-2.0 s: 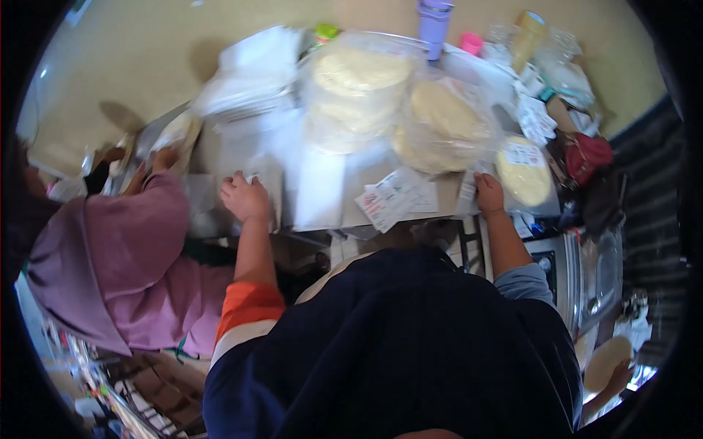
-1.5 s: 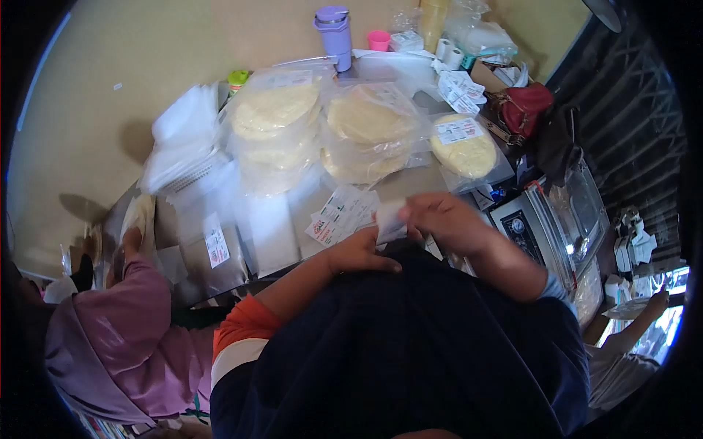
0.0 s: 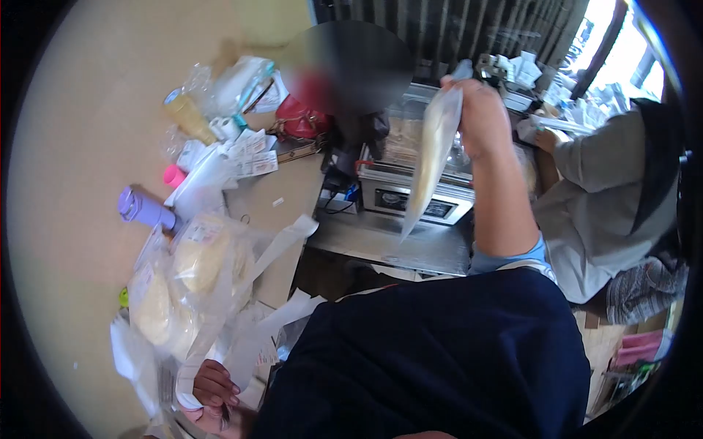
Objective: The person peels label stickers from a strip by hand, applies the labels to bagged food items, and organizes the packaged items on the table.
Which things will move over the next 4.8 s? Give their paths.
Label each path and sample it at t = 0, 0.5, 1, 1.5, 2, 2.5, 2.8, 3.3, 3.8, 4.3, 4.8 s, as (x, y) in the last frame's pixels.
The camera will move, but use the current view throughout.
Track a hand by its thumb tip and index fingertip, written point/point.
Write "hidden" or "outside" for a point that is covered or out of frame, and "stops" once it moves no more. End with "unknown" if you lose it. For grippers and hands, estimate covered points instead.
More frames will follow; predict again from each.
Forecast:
white label backing strip: (225, 313) (185, 275) (238, 282) (269, 271) (231, 150) (204, 180) stops
bagged pizza with label: (434, 154) (510, 168) stops
bagged pizza with label: hidden hidden (198, 250) (198, 250) (198, 250) (198, 250) (198, 250) (190, 246) (186, 212) (293, 219) (340, 270)
left hand: (222, 398)/(220, 389) (236, 364)/(234, 355) (247, 356)/(248, 347) (267, 351)/(271, 342) (258, 327)/(235, 321) (265, 339)/(239, 329) (263, 340)/(238, 332) (261, 342)/(240, 336) (261, 342)/(241, 336) (238, 341)/(226, 340) (250, 264)/(255, 254)
right hand: (445, 78)/(444, 92) (516, 174)/(512, 171) (450, 186)/(467, 169) (279, 298)/(262, 294) (206, 141)/(205, 136) (225, 202)/(213, 196) (235, 291)/(253, 300) (196, 302)/(183, 274) (193, 213)/(187, 208) (243, 168)/(247, 171) (368, 210)/(364, 222)

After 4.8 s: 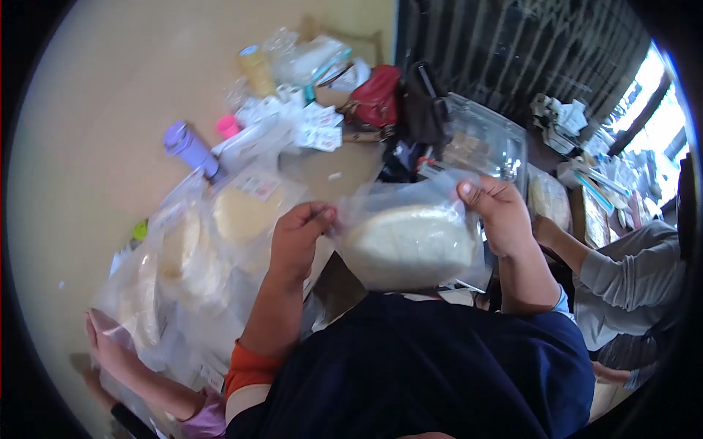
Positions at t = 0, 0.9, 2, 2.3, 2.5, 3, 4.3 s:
bagged pizza with label: (406, 241) (495, 142) (497, 133) (497, 133) (497, 133) (497, 133) (550, 188)
bagged pizza with label: (248, 206) (248, 206) (259, 188) (398, 160) (465, 164) (521, 161) (546, 191)
left hand: (332, 212)/(336, 205) (465, 159)/(469, 154) (249, 154)/(251, 148) (458, 184)/(457, 171) (470, 150)/(456, 122) (499, 140)/(498, 145) (531, 188)/(530, 186)
right hand: (464, 184)/(455, 195) (527, 184)/(522, 175) (349, 195)/(346, 208) (410, 138)/(386, 144) (483, 142)/(461, 141) (568, 145)/(550, 135) (569, 210)/(568, 214)

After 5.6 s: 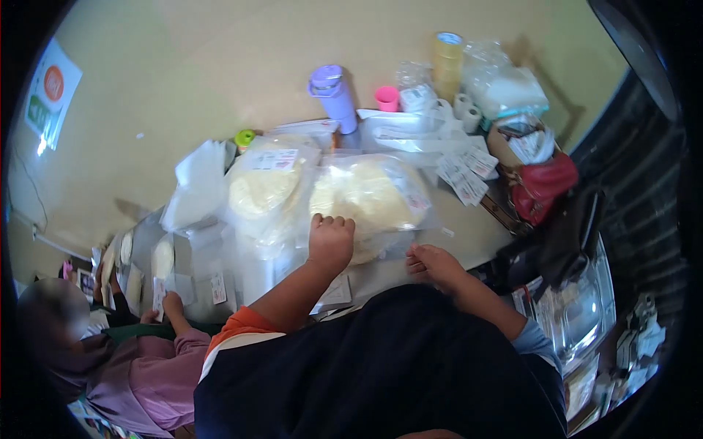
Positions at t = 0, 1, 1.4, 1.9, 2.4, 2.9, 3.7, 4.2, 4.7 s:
bagged pizza with label: (373, 194) (451, 244) hidden hidden hidden hidden hidden hidden hidden
bagged pizza with label: hidden (369, 164) (467, 243) (462, 258) (462, 245) (460, 259) (608, 328) (598, 328) (583, 321)
bagged pizza with label: hidden (356, 204) (356, 204) (356, 204) (356, 204) (356, 204) (356, 204) (356, 204) (338, 197)
left hand: (355, 236)/(353, 219) (333, 160)/(338, 156) (475, 275)/(478, 264) (428, 262)/(416, 245) (414, 245)/(408, 240) (411, 273)/(402, 277) (578, 300)/(569, 302) (557, 313)/(546, 306) (392, 219)/(378, 211)
right hand: (417, 245)/(410, 255) (451, 294)/(450, 294) (468, 289)/(458, 291) (476, 285)/(473, 285) (462, 291)/(458, 288) (469, 305)/(464, 306) (592, 367)/(584, 369) (584, 364)/(589, 366) (424, 268)/(421, 270)

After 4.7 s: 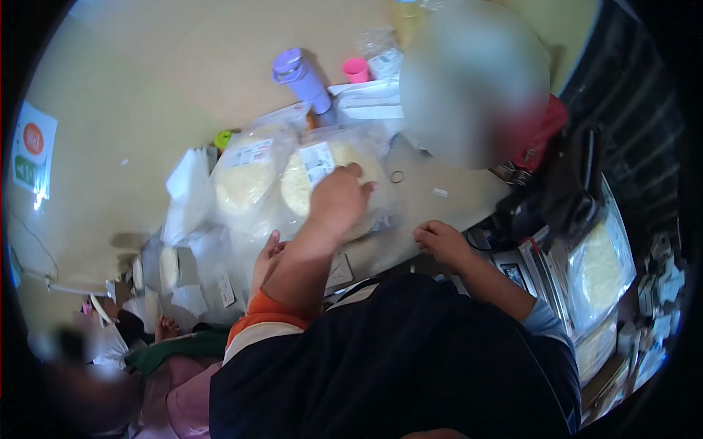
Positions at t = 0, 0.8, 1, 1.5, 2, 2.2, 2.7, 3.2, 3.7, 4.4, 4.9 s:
bagged pizza with label: (321, 176) (387, 197) (420, 213) (427, 218) (424, 203) (427, 207) (431, 218) (608, 250) (605, 268) stops
left hand: (371, 186)/(355, 181) (415, 259)/(416, 244) (420, 219)/(403, 197) (416, 200)/(395, 207) (410, 188)/(383, 190) (411, 193)/(385, 194) (415, 207)/(416, 207) (606, 245)/(605, 207) (607, 242)/(601, 218) (327, 243)/(323, 227) (318, 247)/(322, 235)
right hand: (417, 233)/(416, 236) (411, 215)/(402, 213) (445, 236)/(440, 227) (463, 213)/(472, 213) (456, 197)/(479, 199) (457, 204)/(480, 205) (464, 211)/(483, 210) (629, 296)/(640, 290) (622, 289)/(618, 298) (389, 233)/(387, 242) (356, 224)/(351, 231)

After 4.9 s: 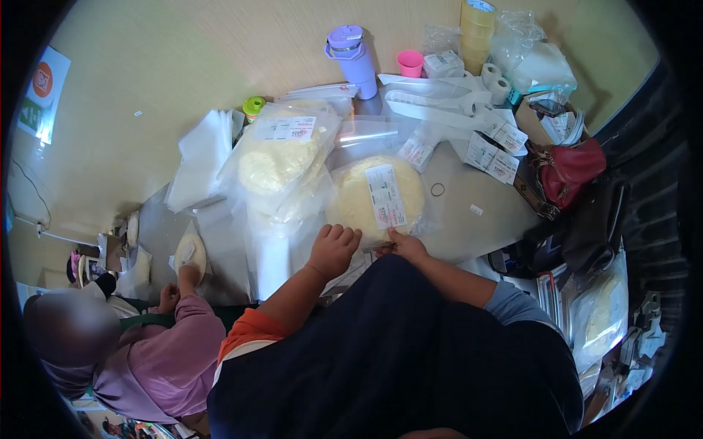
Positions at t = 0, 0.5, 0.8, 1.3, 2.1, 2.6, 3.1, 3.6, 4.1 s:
bagged pizza with label: (378, 198) (418, 208) (466, 220) (468, 217) (467, 217) (466, 218) (466, 218) hidden hidden
bagged pizza with label: hidden hidden hidden hidden (378, 196) (378, 196) (418, 162) (469, 204) (471, 221)
left hand: (349, 245)/(355, 233) (374, 256)/(378, 233) (378, 244)/(371, 226) (354, 253)/(352, 239) (355, 256)/(348, 241) (368, 252)/(364, 239) (390, 185)/(396, 178) (414, 249)/(406, 242) (355, 254)/(353, 246)
right hand: (389, 226)/(380, 231) (449, 227)/(444, 229) (500, 229)/(513, 220) (432, 231)/(438, 210) (433, 230)/(441, 204) (450, 275)/(452, 271) (487, 267)/(488, 264) (470, 243)/(477, 218) (466, 266)/(472, 239)

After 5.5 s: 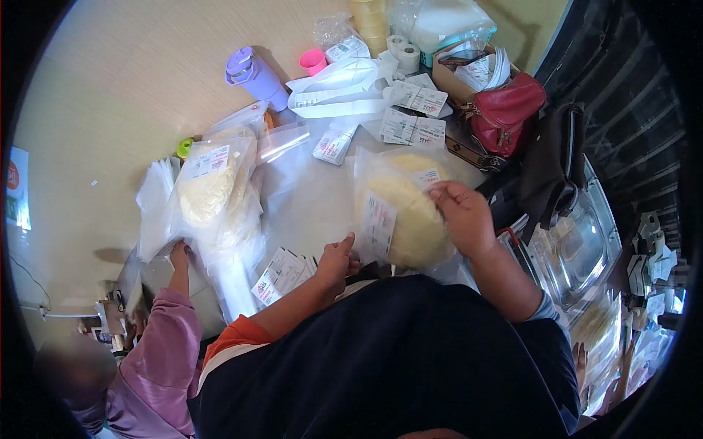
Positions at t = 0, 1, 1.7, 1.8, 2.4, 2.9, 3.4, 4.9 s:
bagged pizza with label: (404, 222) (403, 199) (594, 234) (611, 254) (593, 255) (579, 263) stops
left hand: (354, 235)/(349, 247) (367, 198)/(368, 205) (593, 226)/(586, 196) (610, 224)/(602, 207) (594, 245)/(586, 217) (278, 198)/(284, 186) (288, 300)/(266, 261) (296, 286)/(284, 267)
right hand: (436, 193)/(432, 193) (436, 186)/(437, 195) (624, 288)/(622, 273) (632, 292)/(628, 282) (615, 282)/(611, 286) (490, 247)/(499, 229) (298, 302)/(269, 264) (295, 294)/(283, 267)

